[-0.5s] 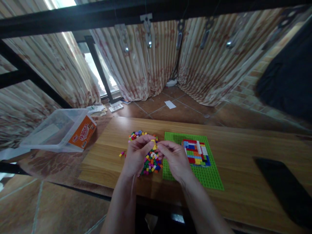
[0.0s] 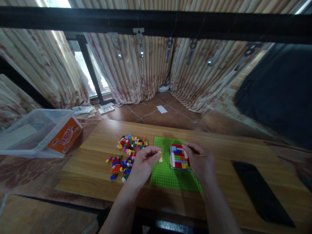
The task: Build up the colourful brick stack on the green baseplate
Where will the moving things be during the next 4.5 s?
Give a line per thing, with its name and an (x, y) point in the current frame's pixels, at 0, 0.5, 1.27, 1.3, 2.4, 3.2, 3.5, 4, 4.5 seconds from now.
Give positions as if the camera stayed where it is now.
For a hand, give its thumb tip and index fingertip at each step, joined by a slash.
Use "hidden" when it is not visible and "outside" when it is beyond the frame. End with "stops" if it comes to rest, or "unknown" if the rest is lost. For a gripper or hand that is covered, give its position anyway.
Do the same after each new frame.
yellow toy brick: (160, 157) (164, 159) (163, 159) (163, 159) (164, 160) (165, 156) (163, 151) (181, 148) (180, 147)
left hand: (163, 154)/(162, 152) (167, 157)/(167, 156) (166, 157)/(166, 156) (165, 157)/(166, 157) (165, 157)/(167, 157) (166, 154)/(165, 152) (166, 152)/(164, 150) (169, 154)/(168, 151) (169, 157)/(170, 155)
right hand: (185, 146)/(182, 145) (178, 148)/(177, 147) (179, 148)/(176, 145) (179, 148)/(176, 145) (180, 146)/(179, 146) (184, 144)/(181, 145) (168, 153)/(167, 151) (184, 149)/(181, 148) (184, 147)/(180, 147)

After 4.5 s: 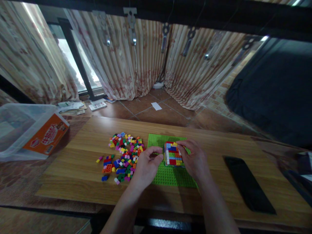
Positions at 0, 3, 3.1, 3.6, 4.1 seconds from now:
orange toy brick: hidden hidden hidden (107, 168) (115, 155)
left hand: (164, 155)/(164, 153) (112, 155)/(117, 150) (112, 156)/(118, 150) (107, 173)/(112, 165) (116, 159)/(117, 157)
right hand: (179, 145)/(175, 145) (191, 142)/(189, 141) stops

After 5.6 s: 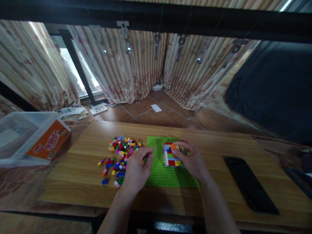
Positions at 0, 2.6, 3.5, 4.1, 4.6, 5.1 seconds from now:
small yellow toy brick: hidden hidden (142, 148) (164, 156) (171, 149) (170, 148)
left hand: (152, 154)/(156, 153) (110, 153)/(114, 149) (142, 150)/(143, 149) (166, 156)/(164, 155) (165, 154)/(165, 155) (165, 153)/(164, 155)

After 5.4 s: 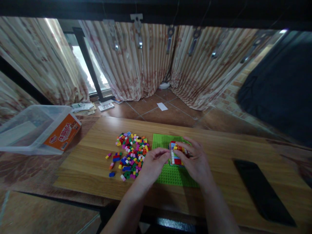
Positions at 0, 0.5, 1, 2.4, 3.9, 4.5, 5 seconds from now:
left hand: (172, 154)/(173, 155) (175, 156)/(176, 152) (175, 153)/(177, 155) (172, 151)/(172, 155) (133, 136)/(130, 134) (128, 140)/(129, 139) (142, 153)/(146, 153)

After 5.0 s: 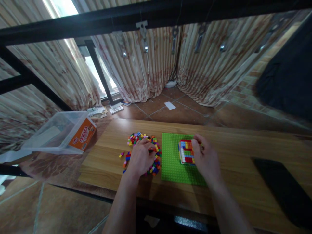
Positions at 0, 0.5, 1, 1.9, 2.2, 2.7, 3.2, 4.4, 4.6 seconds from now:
square orange toy brick: hidden hidden hidden (174, 149) (183, 156) (183, 159) (183, 148) stops
left hand: (152, 152)/(156, 152) (155, 147)/(157, 147) (159, 146)/(162, 146) (173, 148)/(175, 148) (183, 154)/(182, 153) (184, 153)/(184, 155) (180, 151)/(184, 147) (180, 156)/(182, 145) (180, 157)/(182, 146)
right hand: (194, 140)/(192, 135) (211, 137)/(205, 136) (188, 150)/(184, 146) (195, 151)/(194, 140) (187, 161)/(184, 152) (183, 163)/(180, 158) (185, 149)/(183, 144) (184, 143)/(188, 138) (185, 143)/(188, 138)

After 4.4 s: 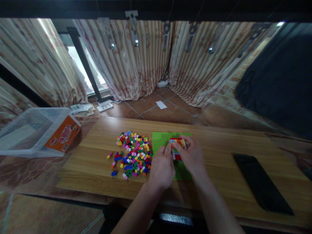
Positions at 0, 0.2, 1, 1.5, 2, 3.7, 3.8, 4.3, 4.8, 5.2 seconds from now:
small yellow toy brick: hidden hidden hidden (153, 146) (171, 149) (183, 140) hidden hidden hidden hidden
left hand: (170, 155)/(172, 144) (170, 156)/(172, 145) (145, 150)/(150, 147) (150, 146)/(153, 148) (169, 151)/(172, 153) (170, 153)/(174, 146) (169, 152)/(173, 145) (137, 144)/(142, 144) (143, 148)/(146, 146) (143, 147)/(145, 148)
right hand: (174, 142)/(178, 137) (175, 142)/(178, 137) (187, 141)/(184, 140) (187, 142)/(184, 139) (174, 151)/(170, 149) (183, 143)/(185, 137) (193, 140)/(192, 137) (193, 141)/(193, 140) stops

